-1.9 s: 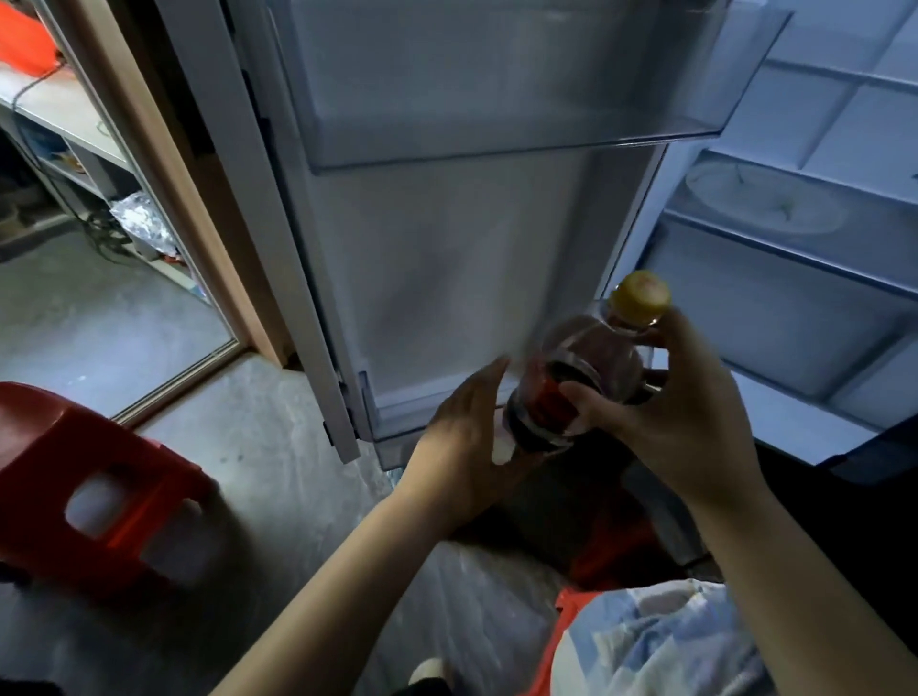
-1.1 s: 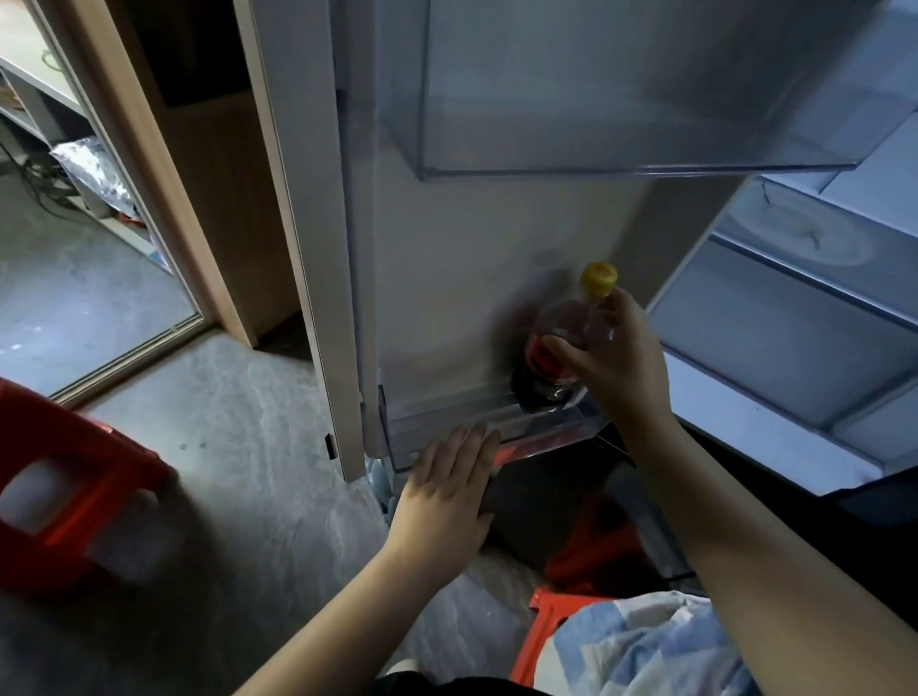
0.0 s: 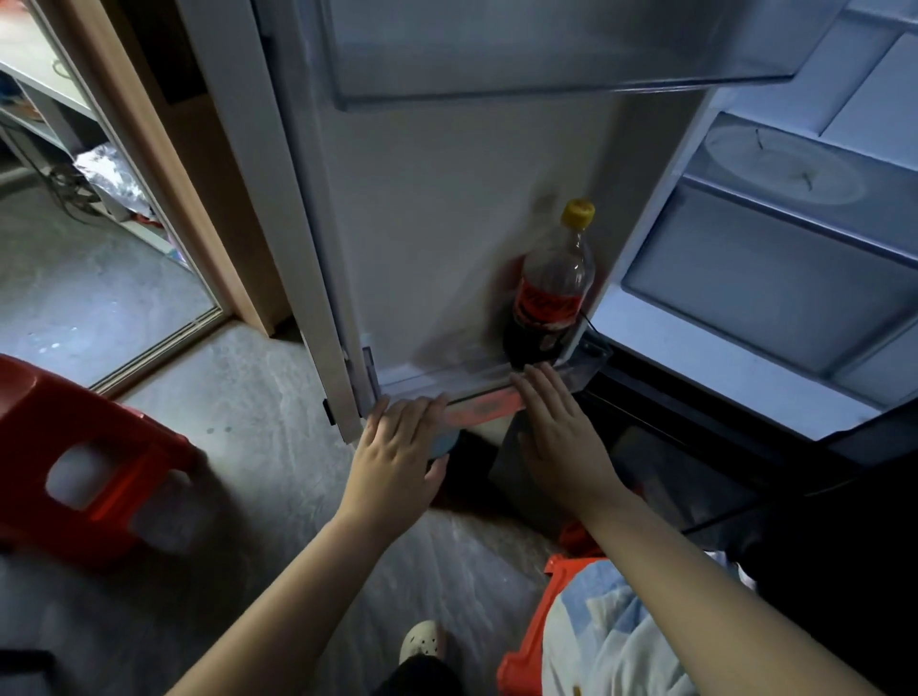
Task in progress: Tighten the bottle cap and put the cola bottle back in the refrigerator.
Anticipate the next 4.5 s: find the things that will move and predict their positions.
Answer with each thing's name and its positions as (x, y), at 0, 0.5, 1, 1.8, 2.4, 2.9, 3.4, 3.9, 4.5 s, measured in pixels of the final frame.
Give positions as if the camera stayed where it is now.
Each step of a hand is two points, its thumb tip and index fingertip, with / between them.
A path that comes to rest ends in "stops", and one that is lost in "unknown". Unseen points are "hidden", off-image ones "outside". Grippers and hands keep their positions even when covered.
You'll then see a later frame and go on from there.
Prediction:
black refrigerator door: (452, 187) (522, 230) (591, 210) (592, 249) (795, 322) outside outside outside outside
left hand: (443, 454)/(436, 396) (540, 523)/(524, 443) (618, 563)/(595, 479) (558, 604)/(568, 540) (620, 598)/(643, 513) (836, 631)/(917, 547) outside outside outside
right hand: (525, 436)/(516, 377) (594, 457)/(580, 389) (646, 554)/(627, 474) (629, 485)/(536, 446) (910, 580)/(868, 526) outside outside outside outside

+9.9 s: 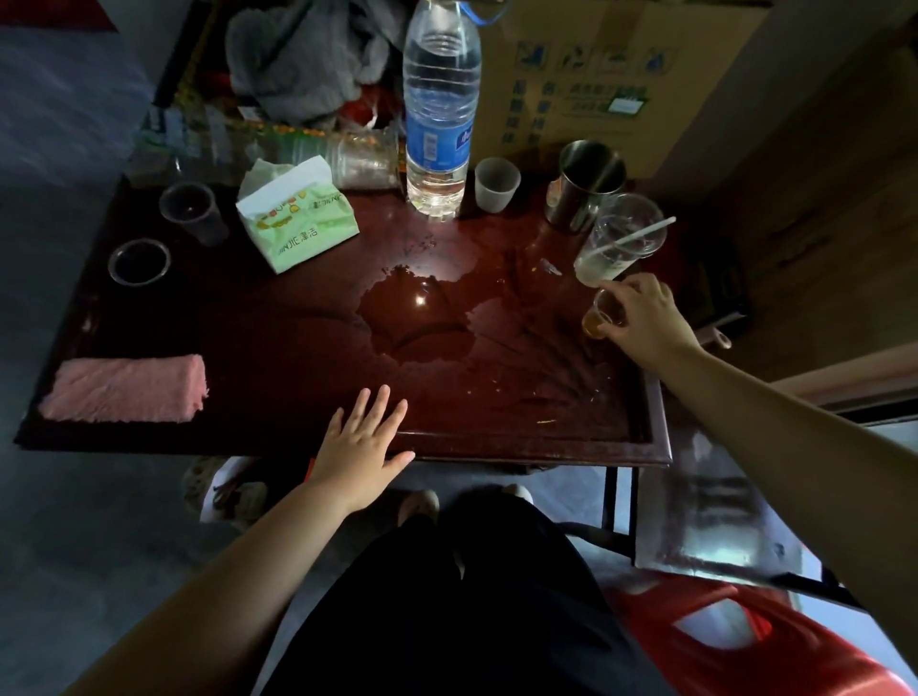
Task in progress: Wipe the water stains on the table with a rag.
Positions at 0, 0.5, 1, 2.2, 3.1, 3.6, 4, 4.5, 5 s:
folded pink rag: (125, 389) (125, 389) (125, 389) (124, 384) (306, 359) (331, 340) (361, 309) (369, 323) (384, 291)
left hand: (411, 446)/(402, 394) (411, 446)/(402, 394) (410, 446)/(401, 394) (207, 399)/(167, 362) (348, 380)/(335, 376) (346, 332)/(328, 296) (375, 302)/(371, 270) (382, 327)/(380, 290) (399, 290)/(395, 255)
right hand: (600, 327)/(601, 280) (598, 335)/(599, 286) (529, 447)/(532, 404) (467, 454)/(480, 402) (436, 452)/(448, 394) (490, 403)/(519, 363) (504, 408)/(519, 364) stops

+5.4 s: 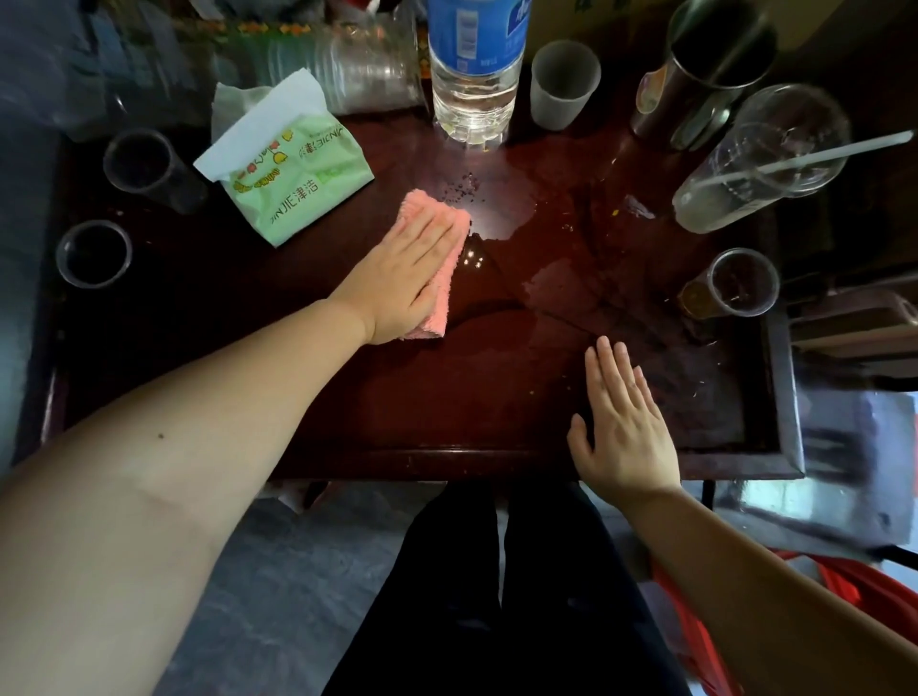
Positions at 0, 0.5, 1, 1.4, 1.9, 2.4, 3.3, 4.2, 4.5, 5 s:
folded pink rag: (426, 264) (432, 284) (439, 300) (451, 266) (475, 265) (493, 321) (523, 204) (557, 244) (596, 204) (585, 283)
left hand: (435, 281)/(454, 226) (442, 306)/(454, 249) (466, 315)/(431, 256) (476, 278)/(450, 216) (483, 291)/(505, 233) (516, 343)/(503, 278) (545, 213)/(526, 155) (577, 263)/(590, 208) (619, 222)/(631, 168) (570, 308)/(620, 270)

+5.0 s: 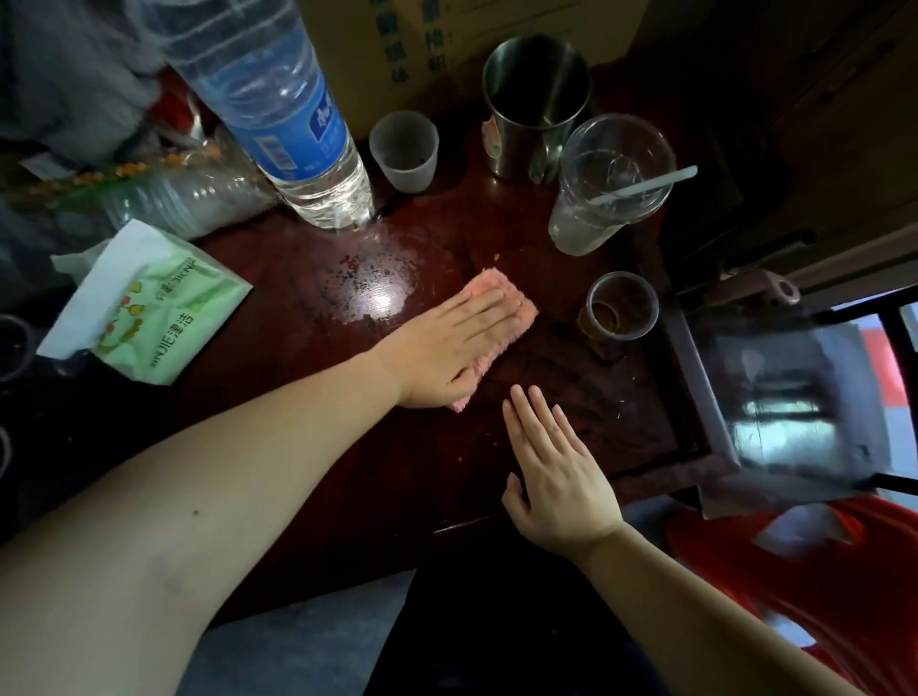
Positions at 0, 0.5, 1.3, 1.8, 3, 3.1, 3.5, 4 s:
folded pink rag: (483, 336) (342, 434) (456, 268) (415, 374) (303, 434) (277, 447) (129, 532) (81, 554)
left hand: (475, 366)/(514, 314) (351, 461)/(351, 392) (490, 292)/(471, 228) (438, 401)/(428, 334) (331, 469)/(312, 404) (304, 482)/(283, 417) (170, 554)/(125, 496) (138, 565)/(84, 501)
right hand: (511, 476)/(507, 402) (515, 474)/(508, 402) (511, 473)/(505, 403) (513, 471)/(507, 401) (488, 502)/(496, 425) (470, 508)/(480, 431) (311, 558)/(346, 470) (305, 558)/(327, 480)

